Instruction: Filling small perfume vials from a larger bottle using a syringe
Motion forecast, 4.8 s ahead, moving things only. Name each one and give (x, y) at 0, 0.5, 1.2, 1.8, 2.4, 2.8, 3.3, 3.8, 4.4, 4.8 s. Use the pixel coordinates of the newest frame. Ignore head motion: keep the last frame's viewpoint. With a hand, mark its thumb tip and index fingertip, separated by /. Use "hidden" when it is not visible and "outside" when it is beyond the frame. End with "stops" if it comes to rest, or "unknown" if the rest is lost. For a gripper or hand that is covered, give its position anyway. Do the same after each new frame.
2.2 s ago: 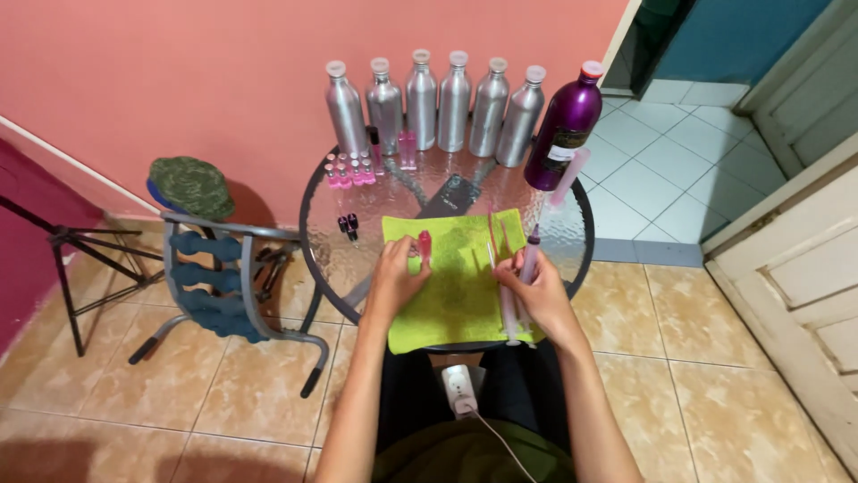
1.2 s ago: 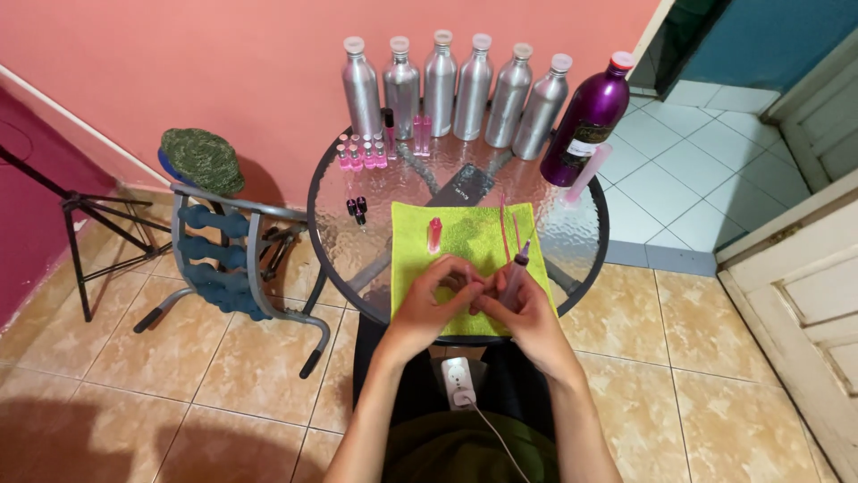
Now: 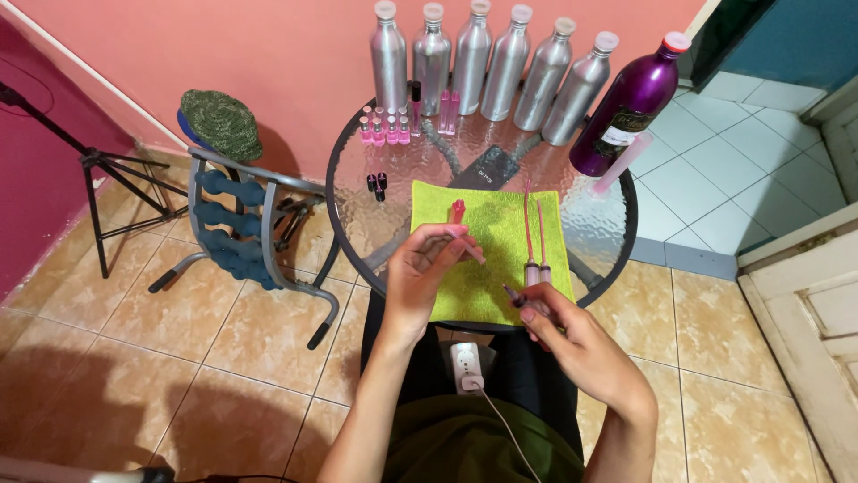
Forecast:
small syringe with needle: (531, 309) (531, 308) (515, 307) (510, 325) (513, 288) (509, 270) (509, 260) stops
clear needle cap: (471, 248) (475, 253) (495, 278) (488, 262) (523, 241) (517, 232) stops
black spray cap with dip tube: (379, 195) (379, 195) (379, 195) (379, 195) (379, 195) (379, 195) (379, 195) (379, 195) (416, 212) (503, 265)
left hand: (461, 243)/(463, 234) (468, 248)/(467, 239) (489, 265)/(481, 261) (496, 270)/(488, 279) (444, 240)/(438, 230) (444, 245)/(435, 236) (444, 236)/(432, 223) (393, 190)/(370, 188) (426, 211)/(415, 206) (512, 259)/(497, 256)
right hand: (523, 311)/(515, 312) (524, 313)/(516, 311) (521, 309)/(499, 309) (512, 319)/(493, 316) (512, 270)/(526, 248) (500, 250)/(521, 242) (540, 260)/(541, 257) (523, 265)/(519, 261) (524, 270)/(521, 262) (509, 270)/(515, 254)

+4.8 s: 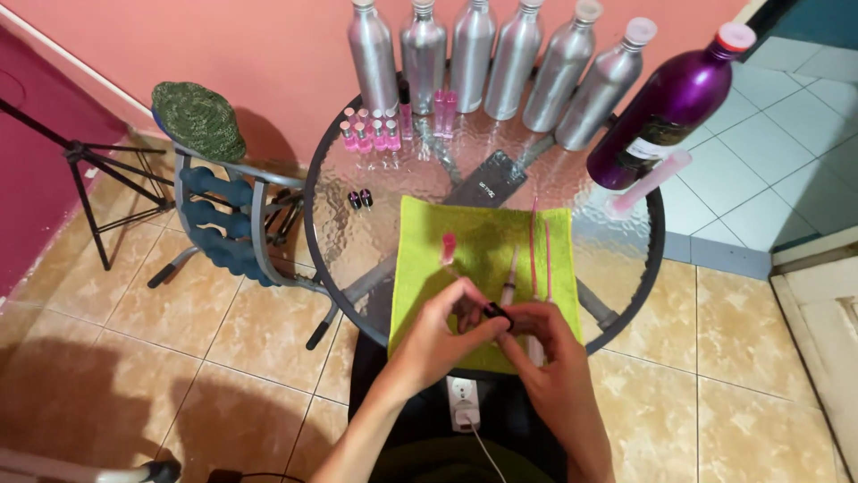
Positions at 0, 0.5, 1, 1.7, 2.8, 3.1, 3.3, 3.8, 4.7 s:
slim glass vial of pink perfume: (448, 250) (448, 250) (471, 290) (509, 370) (520, 386) (525, 387) (527, 390) (521, 383) (521, 384)
black spray cap with dip tube: (497, 315) (602, 312) (629, 342) (686, 415) (565, 384) (568, 385) (568, 392) (562, 382) (561, 382)
left hand: (504, 323)/(486, 315) (452, 269)/(420, 227) (483, 314)/(480, 293) (509, 398)/(523, 393) (530, 417)/(545, 401) (533, 419)/(546, 401) (534, 423)/(542, 404) (531, 415)/(536, 396) (530, 414)/(545, 398)
right hand: (500, 333)/(508, 312) (603, 334)/(619, 315) (630, 368)/(652, 343) (695, 456)/(715, 426) (564, 423)/(565, 401) (565, 408)/(591, 434) (558, 409)/(573, 403) (586, 411)/(561, 387) (570, 415)/(571, 408)

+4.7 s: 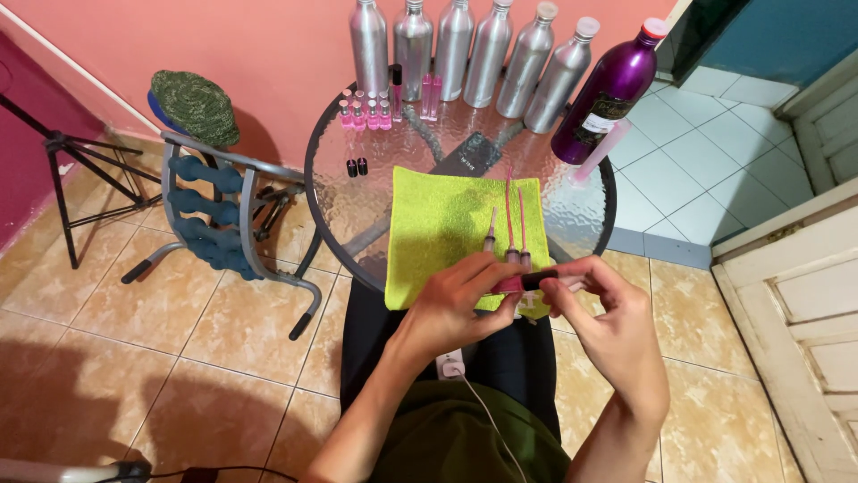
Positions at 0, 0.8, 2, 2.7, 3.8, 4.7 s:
slim glass vial of pink perfume: (507, 284) (505, 282) (486, 266) (441, 241) (400, 233) (390, 104)
black spray cap with dip tube: (539, 280) (537, 276) (512, 262) (459, 239) (423, 223) (396, 90)
left hand: (516, 292)/(528, 269) (512, 288)/(519, 267) (488, 258)/(486, 246) (445, 240)/(439, 222) (426, 238)/(413, 226) (427, 226)/(418, 219)
right hand: (547, 285)/(548, 283) (543, 281)/(535, 259) (496, 265)/(521, 283) (452, 247)/(472, 244) (412, 232)/(412, 224) (396, 103)/(397, 93)

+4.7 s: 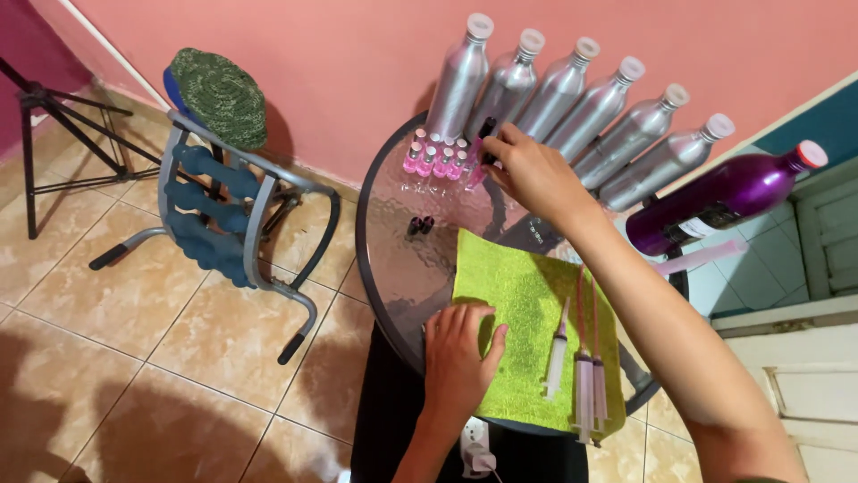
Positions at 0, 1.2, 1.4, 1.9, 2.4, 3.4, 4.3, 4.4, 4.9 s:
right hand: (486, 168)/(488, 157) (483, 157)/(479, 142) (481, 158)/(478, 143) (486, 167)/(481, 148) (483, 165)/(475, 148) (485, 168)/(478, 150) (536, 177)/(534, 163) (543, 174)/(543, 164) (509, 179)/(520, 153)

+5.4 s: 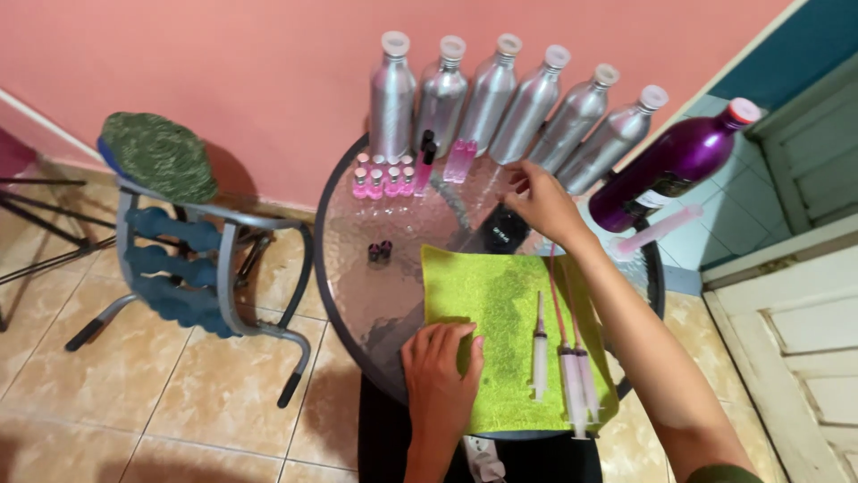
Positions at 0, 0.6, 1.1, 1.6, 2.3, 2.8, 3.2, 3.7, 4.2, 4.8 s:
translucent plastic measuring cylinder: (656, 232) (656, 232) (663, 231) (625, 218) (541, 206) (532, 209) stops
large purple bottle: (665, 170) (665, 170) (665, 170) (665, 170) (665, 170) (665, 170) (666, 168) (669, 190) (683, 244) (746, 240)
left hand: (481, 341)/(476, 330) (482, 341)/(479, 330) (483, 346)/(478, 332) (486, 345)/(484, 332) (489, 344)/(486, 331) (494, 334)/(487, 316) (537, 241)/(518, 200) (526, 239)/(515, 223) (510, 239)/(503, 223) (519, 283)/(503, 253)
right hand: (501, 197)/(504, 169) (780, 136)/(815, 124) (635, 255)/(667, 236) (597, 238)/(608, 232) (526, 233)/(538, 204) (676, 205)/(716, 195) (615, 199)/(675, 180) (619, 223)/(673, 197) (636, 282)/(699, 237) (811, 196)/(838, 200)

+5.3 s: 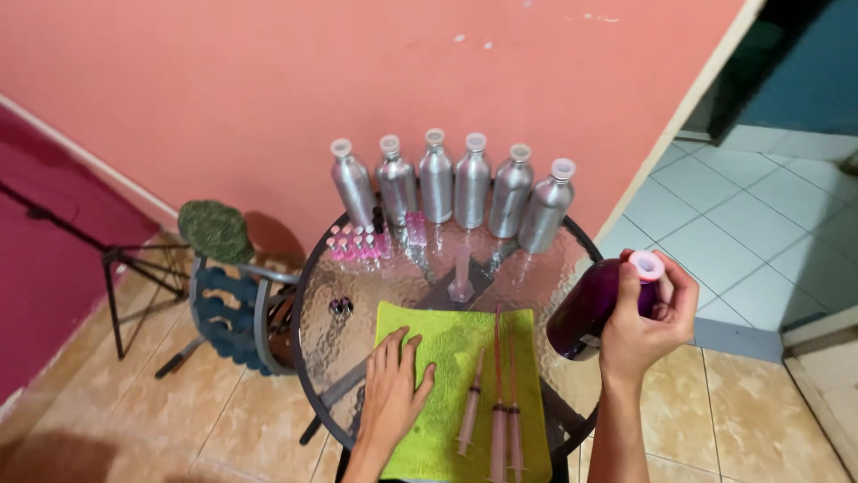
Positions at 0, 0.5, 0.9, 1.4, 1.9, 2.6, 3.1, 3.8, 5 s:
large purple bottle: (595, 307) (594, 303) (573, 309) (556, 305) (551, 297) (572, 298) (583, 311) stops
left hand: (431, 365)/(419, 339) (432, 363)/(419, 340) (425, 365)/(413, 341) (422, 366)/(410, 343) (421, 370)/(409, 343) (442, 377)/(422, 336) (464, 359)/(462, 321) (473, 352)/(469, 316) (433, 365)/(426, 334)
right hand: (633, 262)/(657, 260) (641, 268)/(681, 265) (638, 271)/(654, 271) (622, 272)/(648, 273) (624, 277)/(638, 271) (632, 276)/(653, 263) (635, 283)/(657, 267) (633, 286)/(655, 264) (634, 273)/(660, 273)

